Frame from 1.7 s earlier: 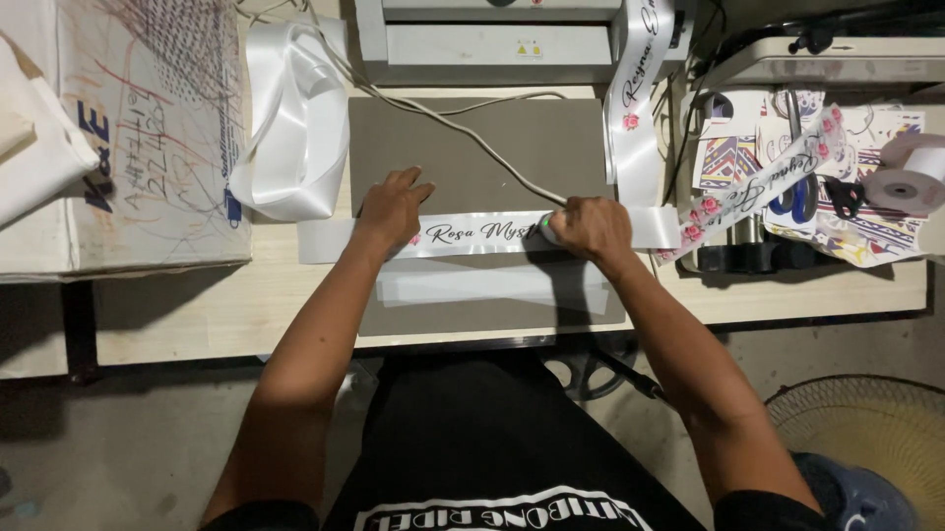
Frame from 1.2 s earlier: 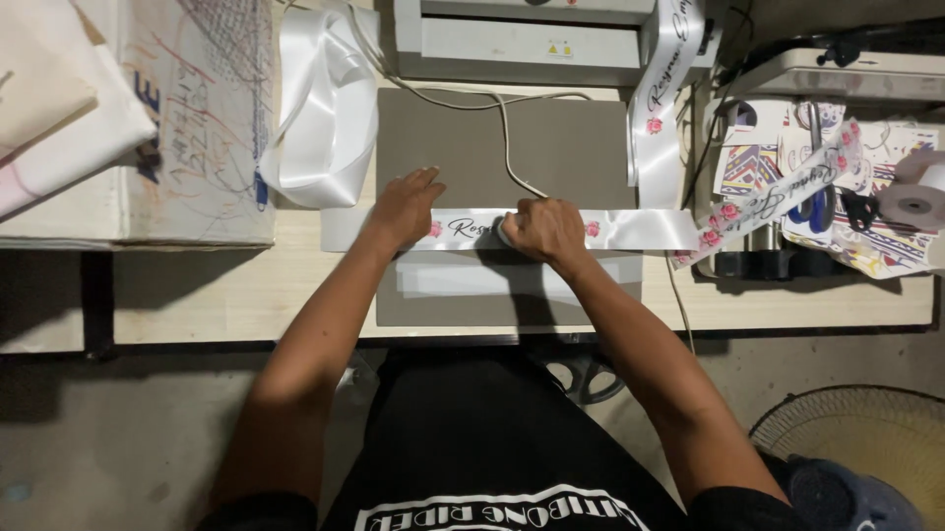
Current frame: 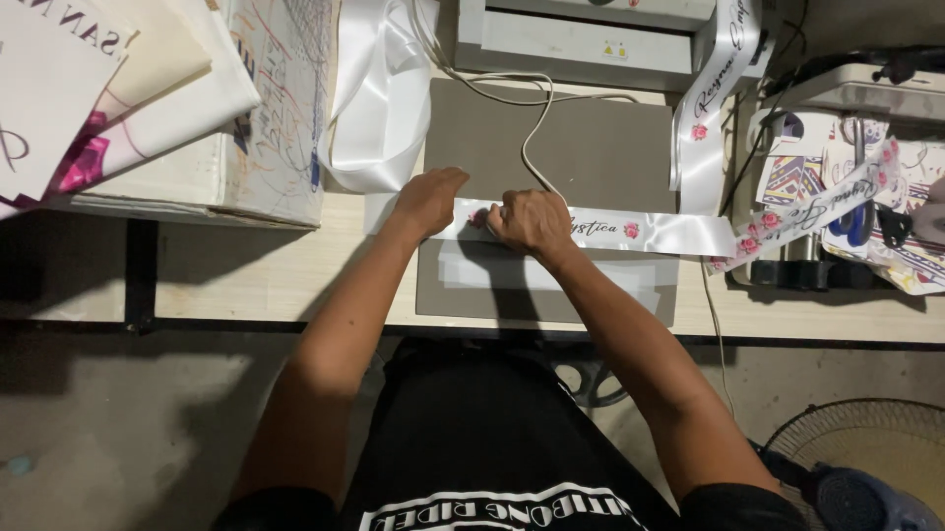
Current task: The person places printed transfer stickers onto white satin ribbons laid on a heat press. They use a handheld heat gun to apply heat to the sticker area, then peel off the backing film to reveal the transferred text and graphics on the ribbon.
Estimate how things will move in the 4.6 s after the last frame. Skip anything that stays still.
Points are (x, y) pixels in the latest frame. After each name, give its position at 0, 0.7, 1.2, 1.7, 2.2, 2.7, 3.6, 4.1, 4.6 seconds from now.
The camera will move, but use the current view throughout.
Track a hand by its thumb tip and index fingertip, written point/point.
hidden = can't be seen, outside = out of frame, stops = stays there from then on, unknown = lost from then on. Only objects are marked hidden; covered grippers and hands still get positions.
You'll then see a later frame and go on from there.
white and red mini heat press iron: (511, 221) (480, 219) (482, 222) (554, 229) (609, 237) (630, 239) (636, 232) (652, 33) outside
left hand: (443, 199)/(464, 179) (441, 197)/(464, 170) (453, 198)/(464, 170) (459, 199)/(468, 183) (461, 201)/(467, 187) (465, 198)/(470, 188) (465, 192)/(475, 182) (471, 198)/(475, 198) (471, 201)/(476, 201)
right hand: (493, 208)/(512, 216) (465, 201)/(482, 210) (466, 210)/(482, 216) (548, 213)/(558, 221) (607, 221)/(619, 232) (632, 225)/(643, 234) (632, 219)/(643, 225) (664, 3)/(673, 7) outside

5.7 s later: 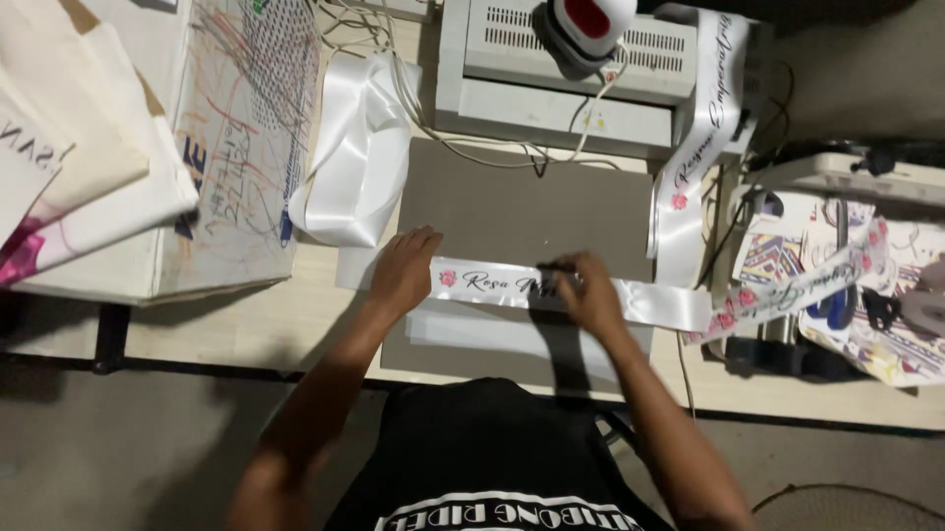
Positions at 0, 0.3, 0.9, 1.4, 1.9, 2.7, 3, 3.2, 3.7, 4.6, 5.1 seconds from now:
left hand: (421, 261)/(437, 241) (433, 312)/(433, 276) (441, 318)/(439, 279) (442, 321)/(439, 281) (444, 313)/(436, 283) (418, 309)/(420, 291) (415, 305)/(421, 290) (415, 308)/(419, 298) (414, 310)/(420, 294) (422, 313)/(432, 285) (422, 312)/(432, 284)
right hand: (558, 277)/(563, 263) (490, 331)/(507, 284) (477, 322)/(503, 279) (611, 317)/(653, 293) (581, 311)/(597, 304) (446, 298)/(445, 283) (433, 291)/(437, 291) (432, 291)/(437, 291) (433, 287)/(437, 287) (455, 269)/(463, 268) (464, 266)/(469, 266)

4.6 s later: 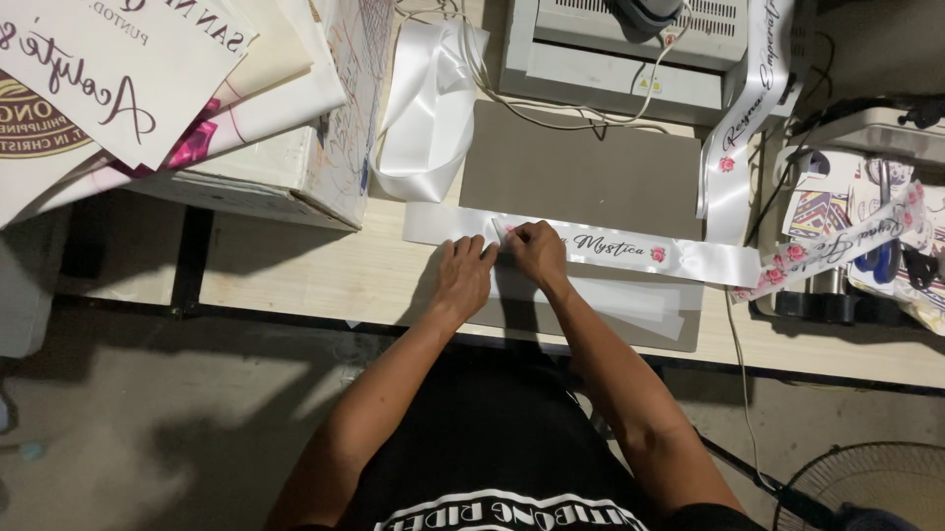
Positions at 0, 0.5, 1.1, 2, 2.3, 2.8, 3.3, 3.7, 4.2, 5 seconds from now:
translucent transfer backing film strip: (582, 245) (582, 246) (595, 247) (626, 235) (699, 239) (820, 234) (719, 253) (632, 268) (579, 290) (604, 313)
left hand: (484, 271)/(493, 245) (482, 271)/(492, 245) (480, 270)/(491, 245) (488, 272)/(492, 249) (494, 273)/(494, 251) (497, 270)/(494, 252) (662, 297)/(669, 236) (525, 282)/(515, 278) (479, 280)/(469, 273) (476, 249)/(470, 228)
right hand: (511, 234)/(516, 235) (519, 231)/(522, 233) (545, 224)/(544, 228) (698, 232)/(691, 234) (788, 237)/(780, 238) (933, 239)/(920, 236) (758, 242)/(742, 248) (743, 278)/(738, 287) (655, 318)/(655, 321) (689, 271)/(694, 260)

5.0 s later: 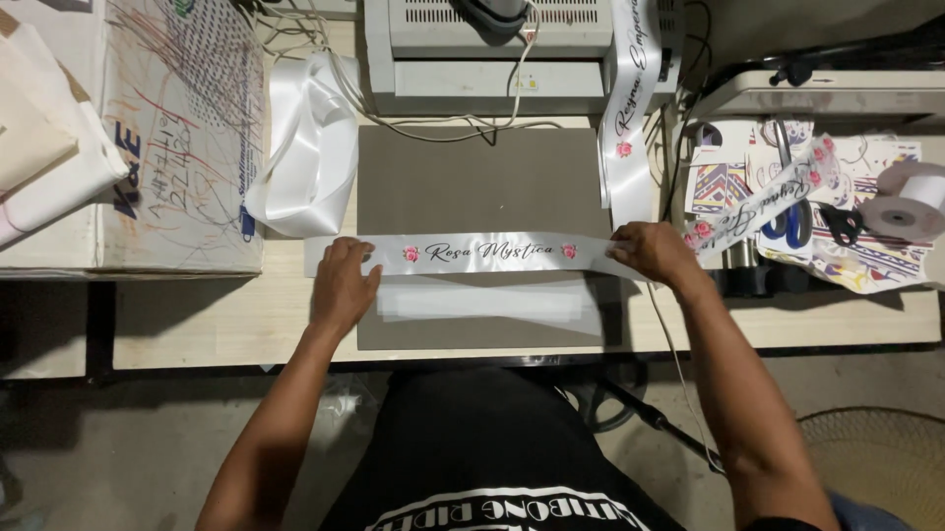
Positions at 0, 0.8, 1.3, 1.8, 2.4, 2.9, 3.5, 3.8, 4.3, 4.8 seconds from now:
white satin ribbon printed Rosa Mystica: (489, 252) (538, 235) (613, 261) (651, 267) (612, 115) (608, 104) (602, 102) (601, 96) (617, 73) (625, 62)
left hand: (377, 270)/(368, 250) (588, 151)/(585, 172) (592, 54)/(613, 56) (605, 7)/(625, 11) outside outside outside outside (603, 71)/(601, 45) (428, 256)/(429, 253)
right hand: (608, 251)/(615, 239) (699, 202)/(691, 153) (613, 255)/(598, 237) (665, 287)/(645, 265) (625, 296)/(616, 290) (620, 274)/(613, 272) (617, 257)/(614, 259) (612, 254)/(610, 252) (621, 255)/(633, 242) (589, 279)/(591, 273)

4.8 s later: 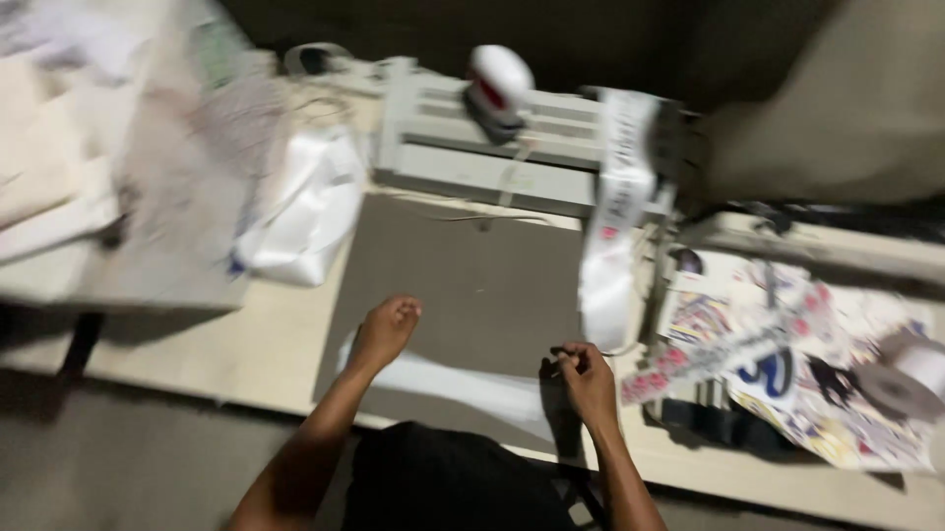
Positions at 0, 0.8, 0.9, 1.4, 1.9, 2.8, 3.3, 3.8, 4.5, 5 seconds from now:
blank white satin ribbon: hidden (311, 237) (311, 237) (317, 239) (305, 234) (277, 244) (299, 321) (435, 375) (415, 402) (418, 459)
left hand: (414, 310)/(417, 307) (282, 242)/(280, 242) (283, 241)/(284, 242) (281, 239)/(284, 241) (266, 231)/(271, 236) (253, 227)/(242, 232) (327, 367)/(309, 366) (325, 373)/(401, 335) (393, 408)/(400, 394) (357, 479)/(386, 453)
right hand: (561, 355)/(565, 349) (449, 384)/(456, 377) (443, 386)/(451, 379) (413, 392)/(421, 384) (416, 396)/(425, 386) (428, 377)/(435, 369) (358, 346)/(390, 277) (439, 350)/(443, 350) (435, 398)/(447, 383) (401, 450)/(404, 430)

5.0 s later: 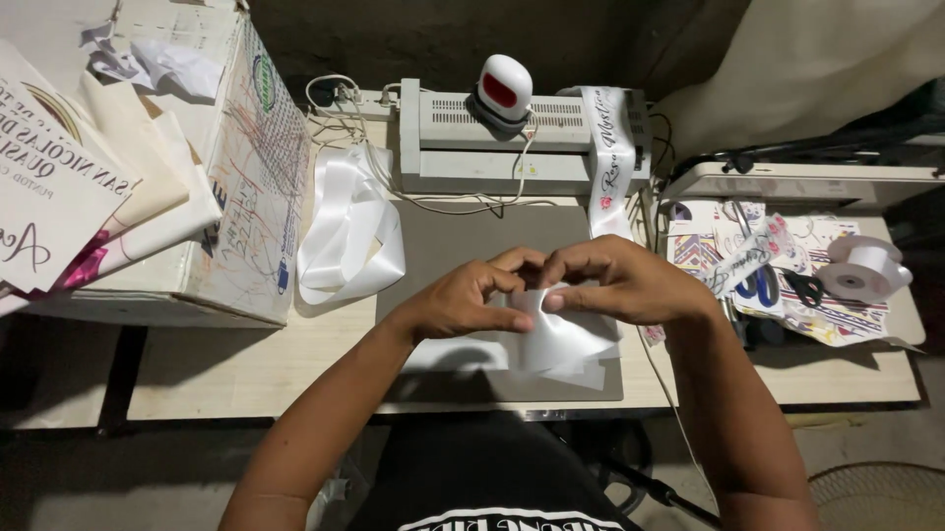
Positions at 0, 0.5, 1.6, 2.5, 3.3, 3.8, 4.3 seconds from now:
blank white satin ribbon: (558, 330) (587, 326) (500, 280) (501, 271) (499, 268) (499, 266) (506, 259)
left hand: (529, 334)/(534, 326) (532, 366)/(540, 361) (415, 268)/(412, 255) (420, 259)/(421, 256) (408, 255)/(411, 252) (405, 253)/(406, 252) (456, 254)/(449, 233)
right hand: (556, 311)/(546, 305) (629, 269)/(617, 270) (580, 284)/(593, 268) (590, 266)/(589, 262) (598, 260)/(597, 258) (601, 255)/(601, 253) (566, 249)/(565, 245)

